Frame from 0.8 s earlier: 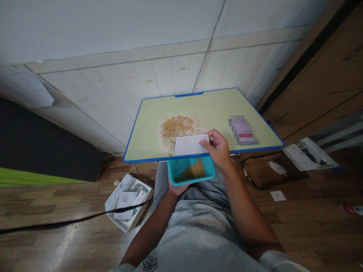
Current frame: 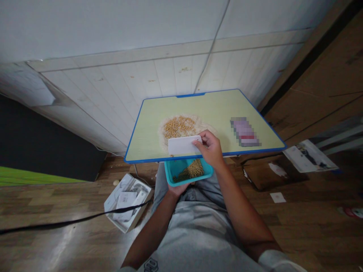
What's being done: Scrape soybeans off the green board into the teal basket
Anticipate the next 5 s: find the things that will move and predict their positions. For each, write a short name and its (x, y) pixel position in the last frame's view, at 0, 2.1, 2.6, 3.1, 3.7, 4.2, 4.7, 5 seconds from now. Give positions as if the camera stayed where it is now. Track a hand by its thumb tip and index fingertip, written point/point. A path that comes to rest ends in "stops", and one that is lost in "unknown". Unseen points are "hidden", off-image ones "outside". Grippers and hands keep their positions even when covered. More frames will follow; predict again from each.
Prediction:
white scraper card: (185, 145) (186, 146) (195, 131) (188, 137) (205, 130) (201, 129) (202, 128) (199, 129)
right hand: (191, 141)/(198, 142) (192, 141)/(197, 142) (203, 129)/(208, 131) (193, 137)/(200, 139) (212, 130)/(217, 132) (209, 129)/(214, 130) (209, 128)/(213, 130) (206, 129)/(211, 131)

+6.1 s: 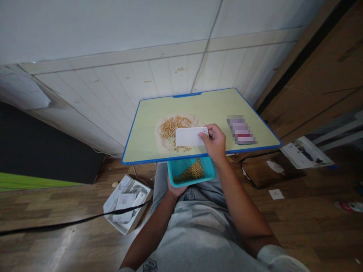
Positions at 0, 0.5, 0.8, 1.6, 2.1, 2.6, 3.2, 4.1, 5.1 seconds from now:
white scraper card: (192, 137) (192, 139) (192, 141) (191, 143) (192, 145) (192, 140) (187, 146) (191, 139) (202, 129)
right hand: (198, 133)/(203, 133) (198, 134)/(203, 134) (198, 134)/(204, 135) (197, 138)/(203, 138) (197, 139)/(204, 139) (198, 137)/(205, 137) (191, 141)/(199, 141) (197, 136)/(204, 138) (208, 128)/(215, 130)

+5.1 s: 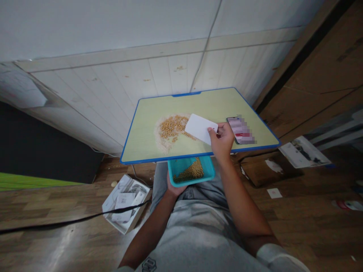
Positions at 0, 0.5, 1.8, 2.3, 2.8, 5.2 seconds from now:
white scraper card: (201, 128) (197, 130) (192, 134) (190, 139) (189, 143) (200, 132)
right hand: (208, 128)/(214, 129) (204, 128)/(210, 129) (197, 132)/(204, 133) (195, 134)/(203, 135) (192, 138)/(201, 138) (206, 131)/(213, 132)

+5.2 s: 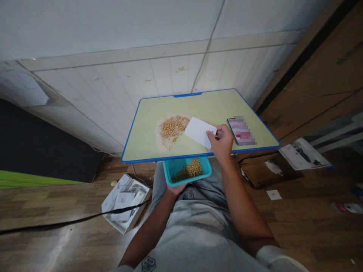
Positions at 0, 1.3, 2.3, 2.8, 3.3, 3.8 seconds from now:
white scraper card: (200, 132) (205, 126) (203, 129) (202, 129) (200, 132) (197, 134)
right hand: (207, 131)/(213, 133) (212, 126)/(218, 127) (209, 129)/(214, 130) (208, 129)/(214, 130) (207, 130)/(212, 132) (204, 132)/(210, 134)

